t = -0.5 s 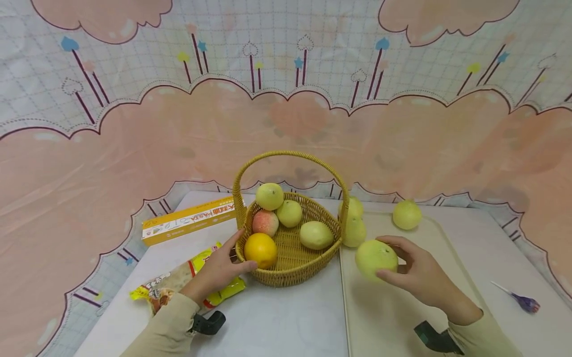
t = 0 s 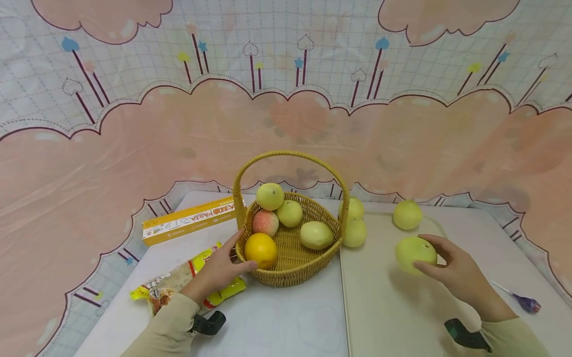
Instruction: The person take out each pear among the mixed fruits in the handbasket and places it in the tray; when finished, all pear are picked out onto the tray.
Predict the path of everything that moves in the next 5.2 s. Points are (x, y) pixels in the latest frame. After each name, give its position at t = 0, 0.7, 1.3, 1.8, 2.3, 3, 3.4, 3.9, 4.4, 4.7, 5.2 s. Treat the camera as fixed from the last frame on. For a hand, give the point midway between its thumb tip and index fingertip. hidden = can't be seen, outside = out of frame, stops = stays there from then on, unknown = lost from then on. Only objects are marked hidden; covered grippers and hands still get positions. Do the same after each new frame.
yellow-green pear: (416, 255) (425, 248) (420, 245) (418, 241) stops
right hand: (409, 248) (421, 239) (415, 238) (411, 233) (412, 230) (413, 229) (416, 227) (410, 225) (370, 236) (343, 241) (304, 236)

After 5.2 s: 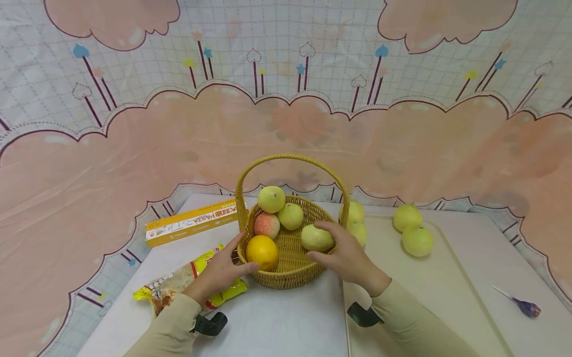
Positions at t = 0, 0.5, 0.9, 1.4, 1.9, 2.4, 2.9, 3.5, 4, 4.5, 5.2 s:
yellow-green pear: (316, 237) (314, 236) (308, 236) (302, 236) (300, 237) (298, 238) (298, 237) (294, 244) (294, 243) (297, 237) (329, 247)
right hand: (305, 238) (298, 229) (296, 230) (291, 233) (290, 234) (290, 236) (289, 237) (286, 237) (285, 239) (290, 234) (323, 243)

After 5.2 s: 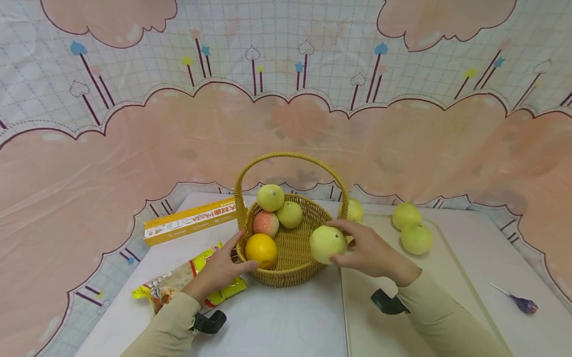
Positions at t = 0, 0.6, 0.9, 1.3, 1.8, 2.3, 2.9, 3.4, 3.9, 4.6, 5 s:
yellow-green pear: (328, 245) (363, 258) (366, 258) (365, 258) (363, 258) (356, 258) (355, 257) (355, 258) (355, 257) (350, 258) (350, 258)
right hand: (322, 241) (357, 253) (360, 253) (359, 252) (357, 254) (356, 252) (354, 254) (354, 255) (354, 253) (346, 243) (319, 237)

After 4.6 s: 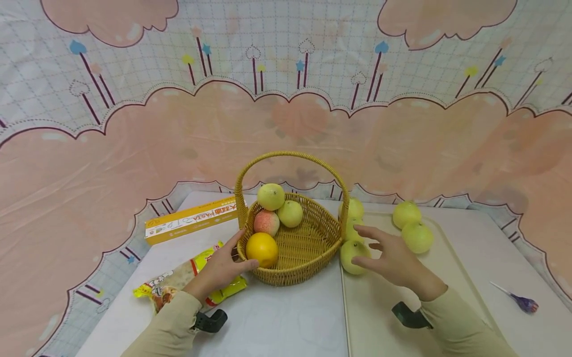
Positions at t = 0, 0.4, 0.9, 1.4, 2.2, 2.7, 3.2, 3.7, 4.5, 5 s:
yellow-green pear: (271, 196) (271, 196) (271, 196) (271, 196) (270, 196) (273, 193) (281, 197) (290, 213) (345, 243) (379, 256)
right hand: (347, 243) (319, 236) (285, 206) (270, 194) (262, 195) (265, 192) (273, 195) (285, 210) (341, 241) (374, 252)

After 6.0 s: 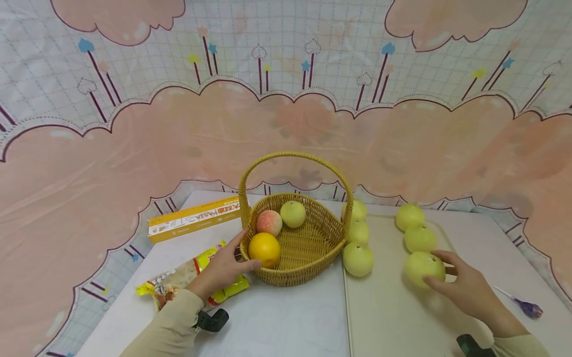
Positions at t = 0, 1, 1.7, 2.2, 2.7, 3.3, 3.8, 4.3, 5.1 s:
right hand: (420, 264) (427, 261) (429, 253) (415, 243) (379, 243) (336, 238) (312, 227) (293, 214) (285, 201)

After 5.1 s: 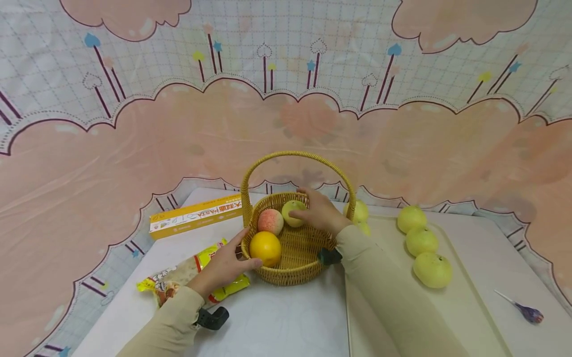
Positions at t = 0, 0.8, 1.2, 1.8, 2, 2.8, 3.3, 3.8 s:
yellow-green pear: (294, 213) (294, 213) (294, 214) (296, 216) (295, 213) (295, 214) (312, 226) (351, 236)
right hand: (287, 200) (284, 205) (285, 208) (287, 210) (287, 208) (287, 209) (305, 223) (345, 234)

